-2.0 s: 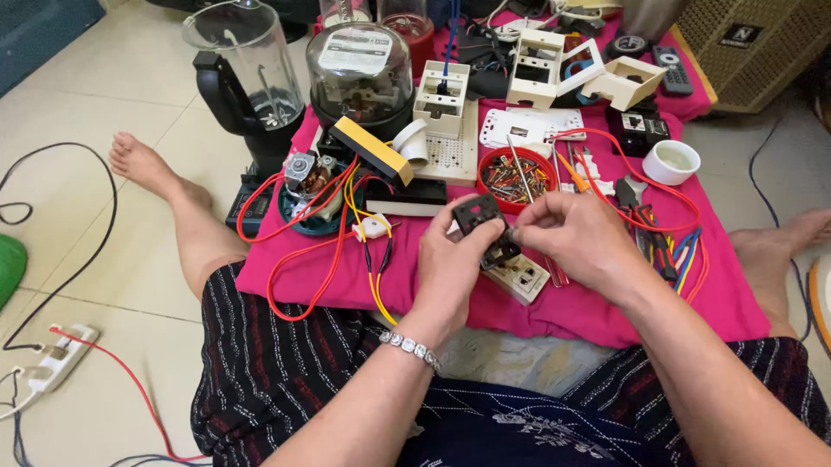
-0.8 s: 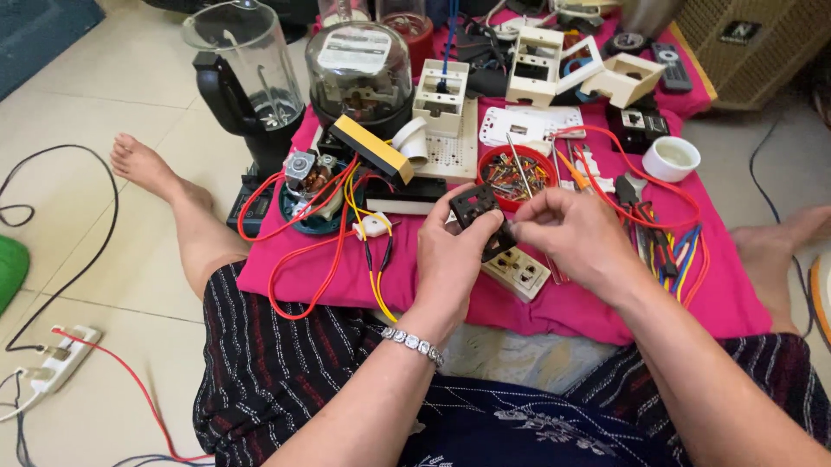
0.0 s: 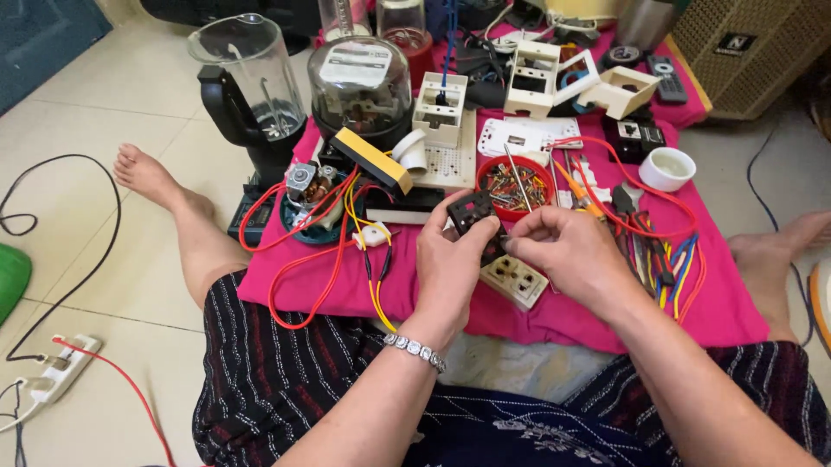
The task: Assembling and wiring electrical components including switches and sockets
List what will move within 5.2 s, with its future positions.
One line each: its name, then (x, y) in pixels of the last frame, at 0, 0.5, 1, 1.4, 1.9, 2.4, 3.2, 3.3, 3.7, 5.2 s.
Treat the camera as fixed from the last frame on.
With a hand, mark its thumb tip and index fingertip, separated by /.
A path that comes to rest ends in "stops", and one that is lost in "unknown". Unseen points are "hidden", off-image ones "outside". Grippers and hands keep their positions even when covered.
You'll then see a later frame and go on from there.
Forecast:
black socket block: (476, 224) (467, 212) (464, 215) (467, 220) (475, 216) (482, 222) (481, 224) (481, 224) (482, 223) (500, 211)
small white cleaning wad: (506, 243) (500, 232) (525, 212) (525, 209) (529, 209) (528, 211) (509, 206) (508, 208) (515, 210) hidden
left hand: (497, 218)/(472, 191) (489, 212)/(462, 185) (478, 204)/(448, 184) (472, 200)/(441, 194) (473, 202)/(444, 193) (472, 207)/(453, 206) (489, 213)/(463, 201) (489, 212)/(463, 200) (492, 217)/(466, 196) (499, 225)/(482, 219)
right hand: (519, 255)/(515, 243) (508, 244)/(508, 233) (528, 216)/(534, 201) (528, 211)/(531, 199) (535, 210)/(538, 202) (532, 214)/(538, 200) (516, 207)/(518, 219) (514, 209)/(518, 221) (518, 207)/(517, 218) (533, 199)/(539, 213)

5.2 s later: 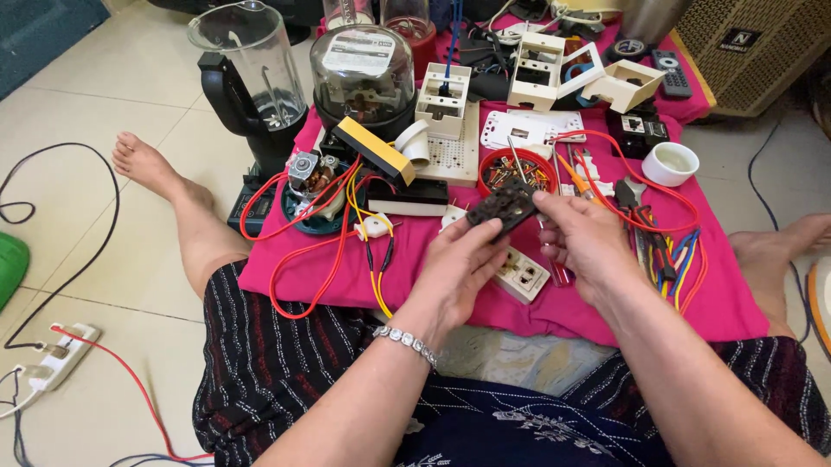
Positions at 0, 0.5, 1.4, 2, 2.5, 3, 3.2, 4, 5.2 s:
black socket block: (501, 208) (475, 213) (476, 215) (476, 210) (476, 215) (476, 218) (475, 216) (472, 214) (486, 218)
small white cleaning wad: hidden hidden (508, 222) (518, 213) (499, 232) (542, 209) (514, 212) (496, 235) (521, 209)
left hand: (500, 222)/(483, 216) (462, 209)/(454, 210) (477, 212)/(460, 203) (476, 209)/(455, 205) (477, 213)/(452, 207) (466, 210)/(454, 206) (460, 205)/(458, 209) (479, 216)/(466, 208) (489, 219)/(477, 211)
right hand: (535, 196)/(541, 211) (529, 216)/(528, 203) (519, 228)/(517, 220) (528, 219)/(530, 209) (504, 231)/(505, 226) (548, 214)/(548, 204) (523, 221)/(522, 203) (498, 240)/(500, 235) (531, 211)/(528, 207)

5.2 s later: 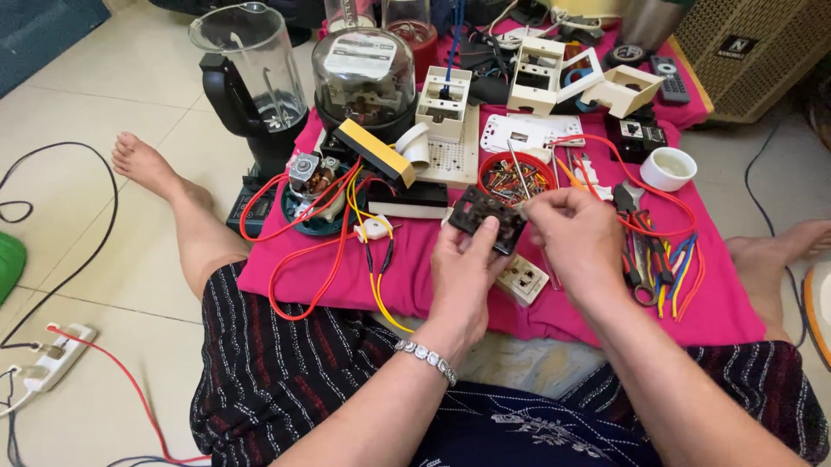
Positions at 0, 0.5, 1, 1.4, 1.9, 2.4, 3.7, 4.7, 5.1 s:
black socket block: (487, 219) (469, 219) (479, 222) (477, 216) (467, 204) (473, 207) (471, 207) (483, 217) (481, 214)
small white cleaning wad: (522, 210) (491, 239) (512, 217) (509, 216) (519, 219) (499, 219) (491, 245) (510, 232) (503, 233)
left hand: (490, 220)/(478, 212) (471, 216)/(461, 213) (483, 219)/(473, 214) (479, 212)/(469, 207) (464, 201)/(455, 200) (474, 205)/(466, 202) (470, 203)/(464, 201) (489, 220)/(465, 191) (490, 219)/(465, 187)
right hand: (532, 212)/(528, 208) (495, 248)/(496, 242) (523, 219)/(525, 214) (519, 219)/(518, 214) (532, 220)/(532, 215) (510, 222)/(507, 215) (501, 252)/(499, 243) (509, 242)/(508, 228) (512, 239)/(510, 228)

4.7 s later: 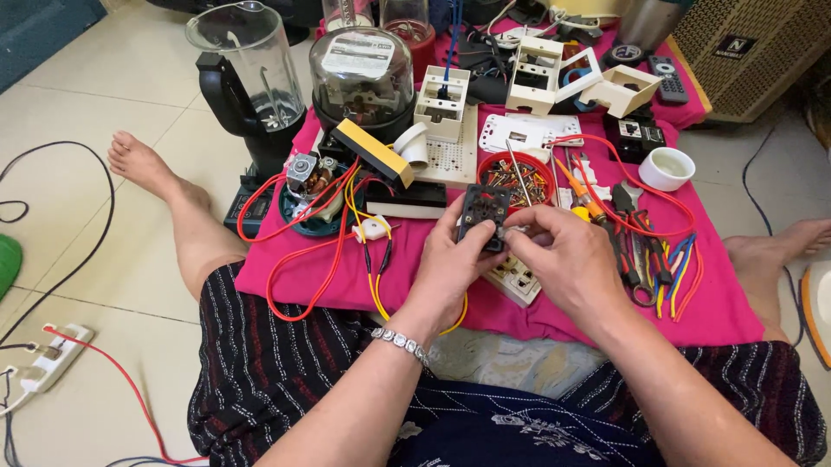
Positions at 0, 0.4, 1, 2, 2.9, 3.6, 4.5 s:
black socket block: (483, 218) (482, 215) (487, 216) (492, 220) (455, 221) (461, 237) (482, 236)
small white cleaning wad: (510, 233) (504, 234) (506, 231) (514, 223) (505, 298) (502, 298) (527, 214)
left hand: (489, 221)/(466, 192) (491, 220)/(466, 189) (494, 223)/(472, 188) (499, 234)/(474, 191) (459, 226)/(431, 202) (467, 234)/(437, 223) (512, 228)/(509, 219)
right hand: (509, 243)/(509, 229) (512, 241)/(510, 229) (512, 238)/(515, 229) (524, 226)/(523, 221) (509, 300)/(506, 297) (501, 296)/(500, 289) (542, 209)/(536, 222)

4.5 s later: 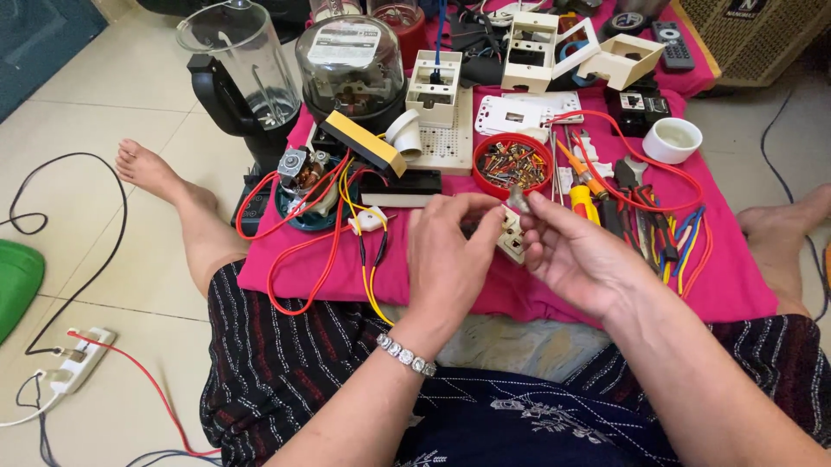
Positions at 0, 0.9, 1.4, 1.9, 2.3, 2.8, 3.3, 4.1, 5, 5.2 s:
small white cleaning wad: (517, 200) (511, 209) (499, 208) (506, 208) (510, 211) (512, 207) (515, 202) (516, 199) (532, 210) (523, 215)
left hand: (499, 216)/(496, 206) (505, 217)/(505, 219) (490, 207)/(492, 216) (498, 216)/(494, 208) (490, 217)/(498, 219) (498, 204)/(497, 211) (515, 221)/(518, 219) (502, 203)/(498, 191) (466, 246)/(434, 227) (477, 252)/(449, 231)
right hand: (532, 195)/(527, 208) (520, 201)/(515, 208) (512, 216)/(508, 213) (516, 218)/(514, 215) (533, 200)/(526, 204) (528, 203)/(519, 208) (532, 196)/(525, 206) (525, 195)/(519, 192) (538, 202)/(535, 202) (531, 210)/(533, 208)

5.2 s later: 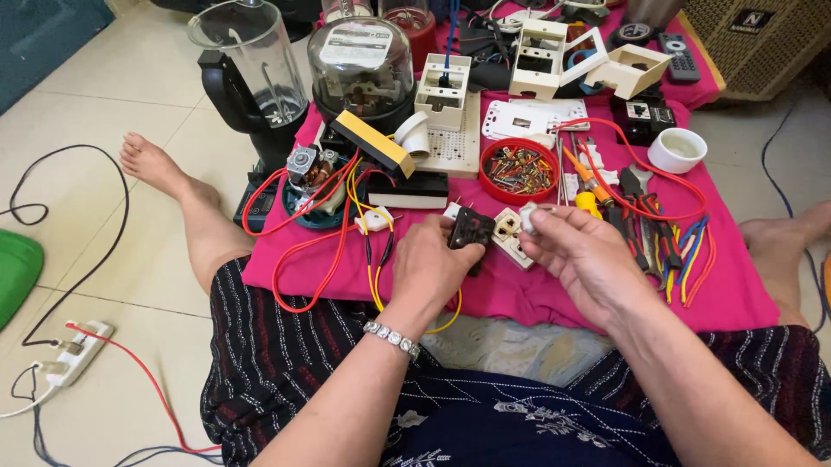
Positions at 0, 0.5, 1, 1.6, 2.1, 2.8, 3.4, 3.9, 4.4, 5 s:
black socket block: (470, 235) (477, 223) (485, 221) (485, 216) (490, 215) (485, 206) (477, 205) (487, 212) (498, 218) (499, 220)
small white cleaning wad: (528, 217) (524, 210) (511, 215) (511, 222) (517, 216) (512, 227) (504, 216) (508, 208) (524, 195) (528, 198)
left hand: (481, 253)/(453, 231) (478, 219)/(476, 217) (488, 216)/(486, 212) (488, 215)/(484, 209) (497, 214)/(491, 204) (493, 208)/(487, 195) (479, 201)/(478, 198) (492, 208)/(487, 202) (502, 219)/(497, 203) (510, 229)/(501, 207)
right hand: (537, 212)/(539, 210) (526, 213)/(530, 201) (521, 222)/(521, 212) (517, 227)/(519, 222) (527, 219)/(529, 214) (521, 229)/(518, 226) (514, 226)/(508, 210) (519, 220)/(519, 204) (538, 203)/(536, 190) (541, 201)/(541, 194)

